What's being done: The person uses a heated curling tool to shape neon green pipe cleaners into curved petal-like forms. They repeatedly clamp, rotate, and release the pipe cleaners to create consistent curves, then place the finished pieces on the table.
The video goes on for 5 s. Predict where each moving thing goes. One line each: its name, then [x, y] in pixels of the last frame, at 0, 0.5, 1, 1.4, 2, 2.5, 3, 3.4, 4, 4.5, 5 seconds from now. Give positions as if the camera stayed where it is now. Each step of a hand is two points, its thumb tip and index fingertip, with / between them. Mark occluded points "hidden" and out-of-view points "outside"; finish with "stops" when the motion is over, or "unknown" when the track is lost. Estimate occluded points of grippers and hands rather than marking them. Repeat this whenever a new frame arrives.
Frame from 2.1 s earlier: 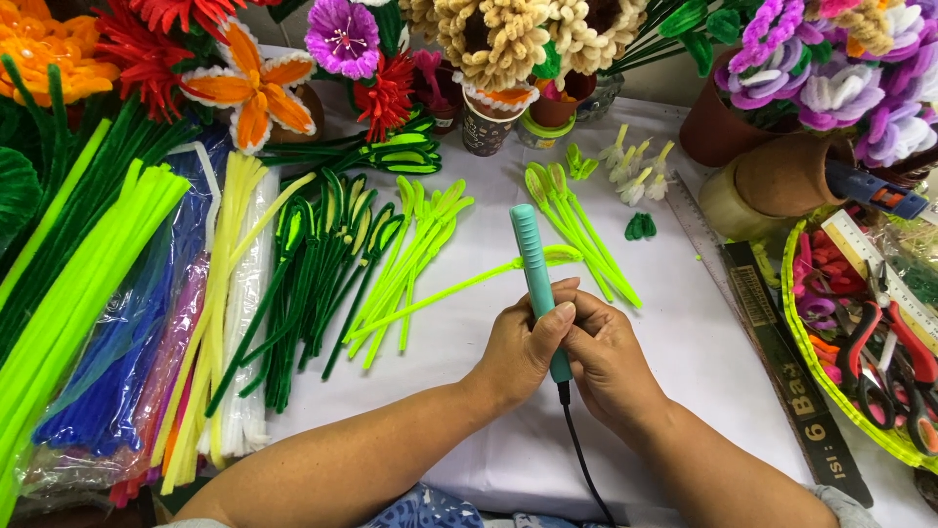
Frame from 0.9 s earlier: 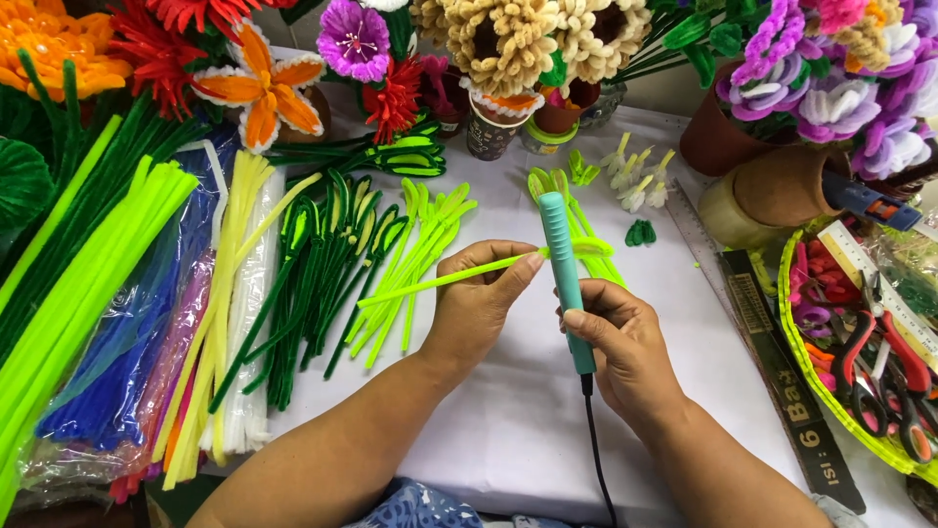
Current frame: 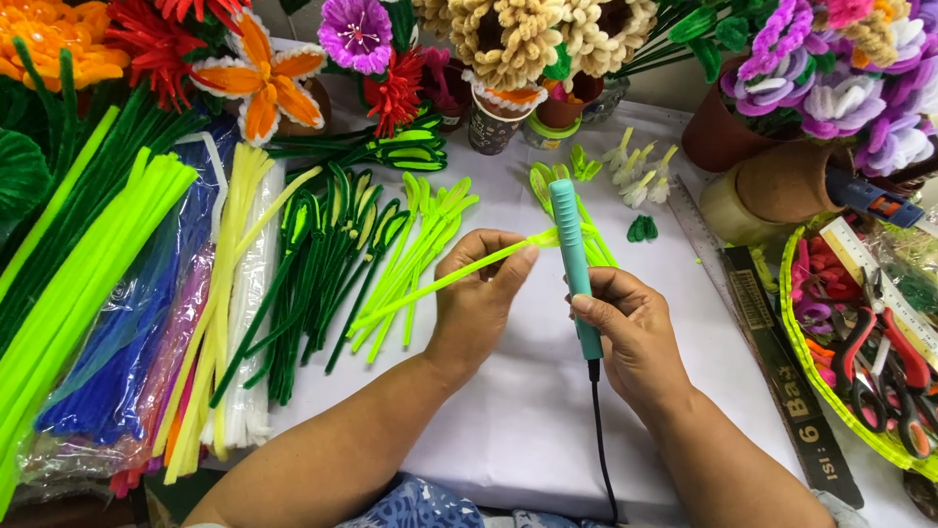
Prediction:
teal mini hair straightener: [576, 270] [567, 276] [553, 289] stops
neon green looped pipe cleaner: [472, 268] [463, 274] [445, 293] [448, 298] [448, 288] stops
left hand: [533, 252]/[528, 249] [611, 342]/[581, 281] [605, 341]/[592, 279] [598, 330]/[591, 273] [590, 321]/[583, 279] stops
right hand: [570, 297]/[567, 282] [562, 300]/[558, 287] [547, 320]/[542, 306] stops

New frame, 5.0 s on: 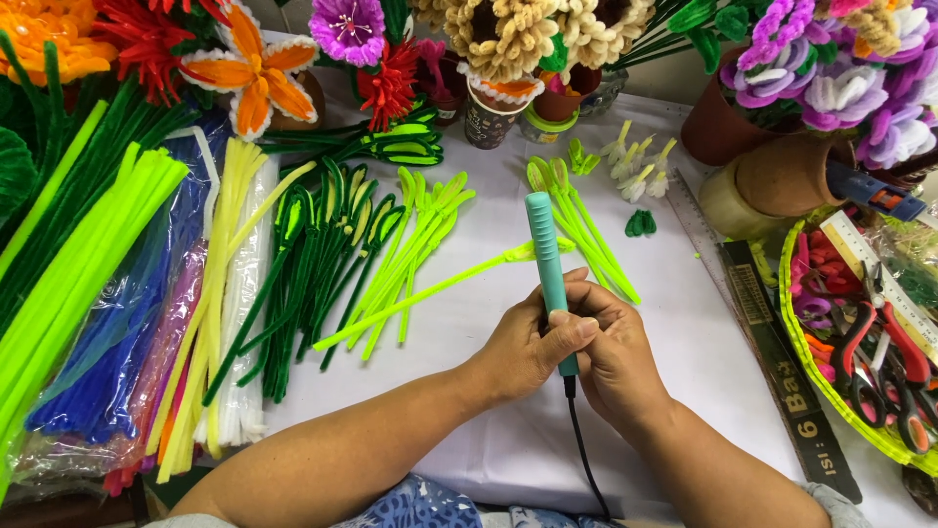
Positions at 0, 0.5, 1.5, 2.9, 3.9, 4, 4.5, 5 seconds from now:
teal mini hair straightener: [553, 283] [552, 283] [582, 265] [572, 274] [575, 258] [576, 259] [588, 255] [612, 251]
neon green looped pipe cleaner: [444, 285] [445, 286] [459, 259] [471, 264] [468, 278] [473, 282] [470, 278] [483, 255]
left hand: [591, 317]/[582, 272] [592, 319]/[582, 277] [520, 236]/[520, 228] [534, 245]/[534, 234] [520, 236]/[518, 242] [522, 239]/[520, 245] [534, 253]/[518, 221] [498, 212]/[488, 194]
right hand: [550, 311]/[543, 303] [548, 310]/[541, 302] [574, 301]/[569, 282] [566, 304]/[561, 289] [566, 295]/[574, 274] [567, 294]/[575, 274] [577, 290]/[593, 268] [597, 294]/[628, 266]

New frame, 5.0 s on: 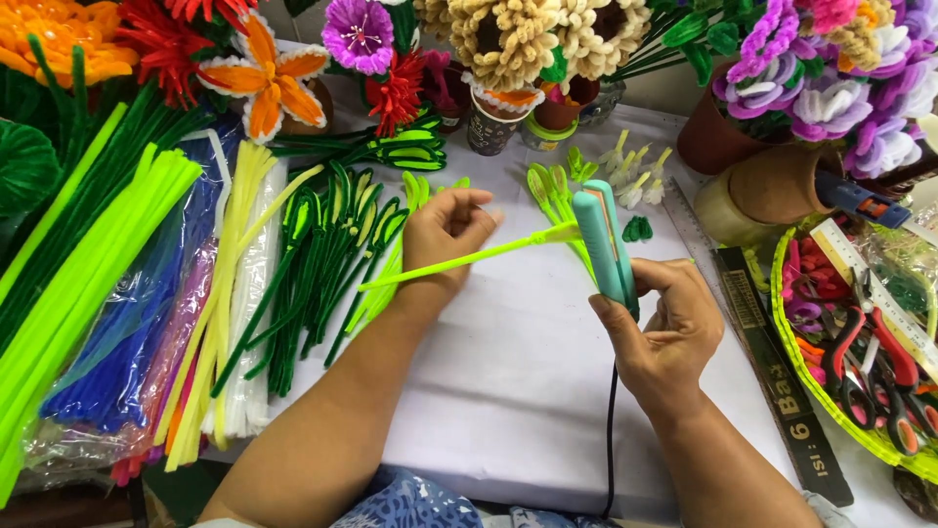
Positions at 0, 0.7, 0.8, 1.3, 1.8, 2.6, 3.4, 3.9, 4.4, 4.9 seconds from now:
teal mini hair straightener: [607, 251] [613, 240] [609, 238] [591, 249] [585, 249] [587, 247] [579, 259] [572, 263] [571, 264] [565, 275]
neon green looped pipe cleaner: [484, 254] [491, 244] [510, 238] [479, 252] [482, 256] [465, 243] [470, 248] stops
left hand: [498, 215]/[489, 197] [478, 215]/[477, 190] [505, 240]/[497, 205] [522, 243]/[525, 234] [521, 237]/[524, 232] [506, 221]/[508, 218] [511, 226]/[511, 226] [510, 225]/[514, 227] [511, 225]/[514, 232] [513, 230]/[515, 236]
right hand: [592, 292]/[622, 265] [602, 274]/[632, 249] [597, 275]/[627, 248] [585, 287]/[614, 257] [579, 287]/[610, 256] [583, 283]/[610, 255] [578, 289]/[592, 265] [573, 296]/[580, 271] [572, 303]/[571, 281] [566, 307]/[563, 291]

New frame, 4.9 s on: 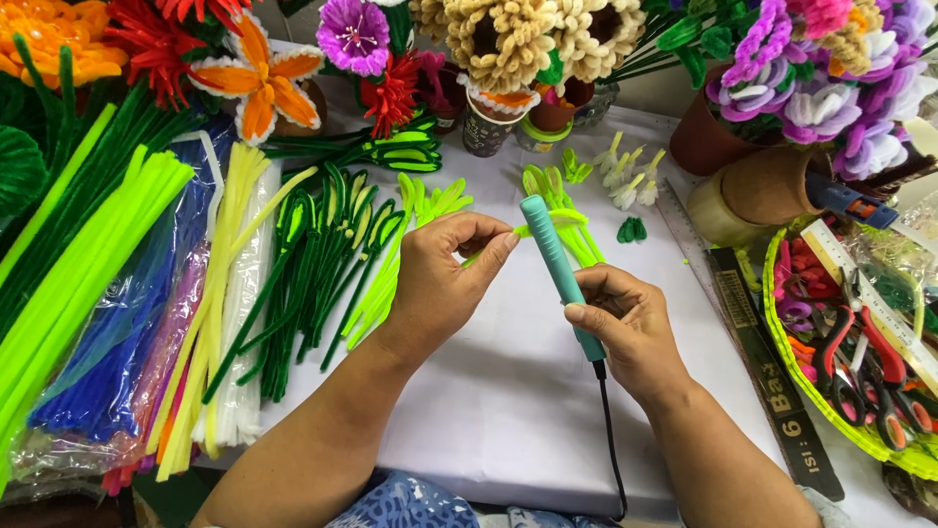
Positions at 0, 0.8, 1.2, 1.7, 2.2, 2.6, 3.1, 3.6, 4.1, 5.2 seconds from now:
teal mini hair straightener: [563, 277] [560, 275] [557, 278] [558, 277] [584, 255] [658, 219] [667, 217] [636, 221] [587, 248] [546, 271]
neon green looped pipe cleaner: [475, 258] [471, 258] [473, 260] [476, 264] [476, 270] [514, 292] [575, 256] [585, 260] hidden hidden
neon green looped pipe cleaner: hidden hidden hidden hidden hidden hidden hidden hidden [411, 249] [441, 224]
left hand: [512, 233]/[514, 239] [507, 233]/[514, 232] [509, 234]/[515, 240] [506, 243]/[512, 247] [500, 250]/[507, 259] [520, 260]/[517, 263] [561, 218]/[554, 225] [442, 214]/[447, 209] [425, 232]/[422, 227] [472, 204]/[482, 204]
right hand: [564, 309]/[561, 293] [562, 308]/[561, 292] [558, 312]/[558, 295] [559, 309]/[560, 290] [580, 287]/[589, 265] [646, 246]/[655, 229] [654, 245]/[662, 227] [646, 252]/[627, 247] [589, 277]/[581, 269] [549, 304]/[540, 280]

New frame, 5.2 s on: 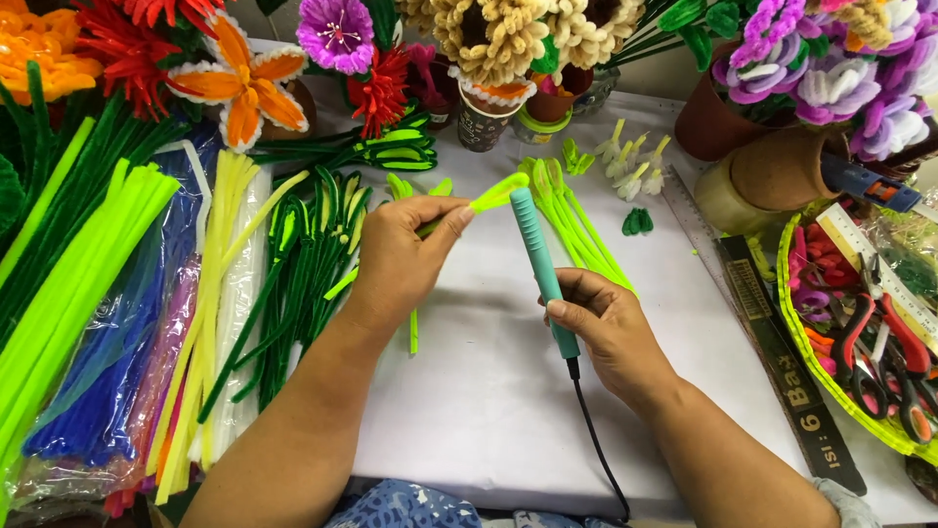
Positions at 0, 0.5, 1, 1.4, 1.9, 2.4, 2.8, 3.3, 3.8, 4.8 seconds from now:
teal mini hair straightener: [544, 273] [541, 279] [539, 283] [538, 286] [537, 283] [540, 286] [552, 280] [571, 276] [553, 283] [571, 271]
neon green looped pipe cleaner: [431, 229] [458, 255] [463, 259] [465, 259] [465, 263] [469, 263] [485, 249] [494, 239] [480, 253] [496, 234]
left hand: [463, 207]/[473, 206] [494, 241]/[502, 243] [498, 247]/[502, 252] [497, 246]/[503, 254] [498, 248]/[503, 256] [497, 248]/[502, 259] [523, 258]/[513, 240] [520, 247]/[518, 241] [520, 245]/[518, 246] [552, 278]/[522, 278]
right hand: [548, 308]/[538, 282] [543, 309]/[532, 292] [540, 313]/[531, 297] [540, 316]/[532, 301] [541, 315]/[529, 300] [539, 316]/[529, 300] [550, 308]/[540, 291] [564, 308]/[555, 290] [550, 315]/[540, 300] [567, 303]/[556, 283]

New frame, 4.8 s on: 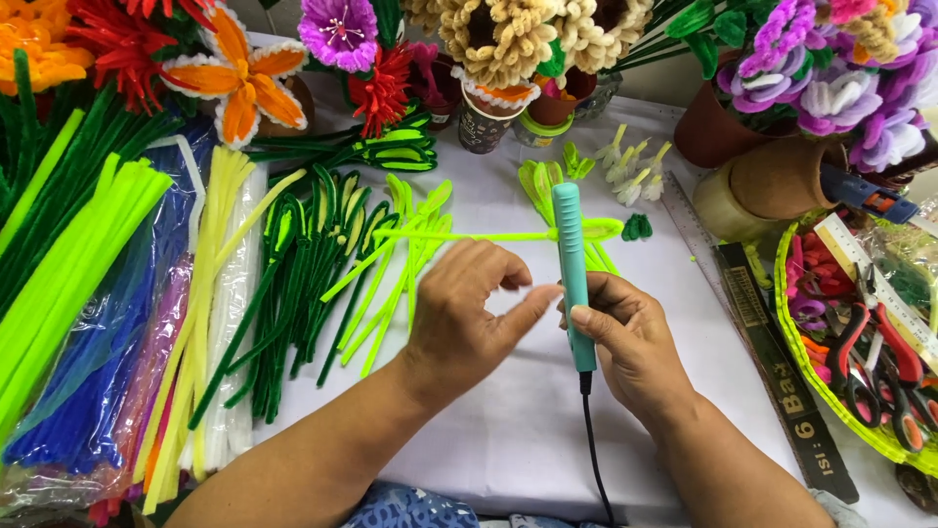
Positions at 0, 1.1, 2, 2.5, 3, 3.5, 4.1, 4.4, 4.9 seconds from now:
left hand: [557, 285]/[527, 284] [585, 332]/[587, 299] stops
right hand: [570, 310]/[559, 289] [560, 322]/[547, 294] stops

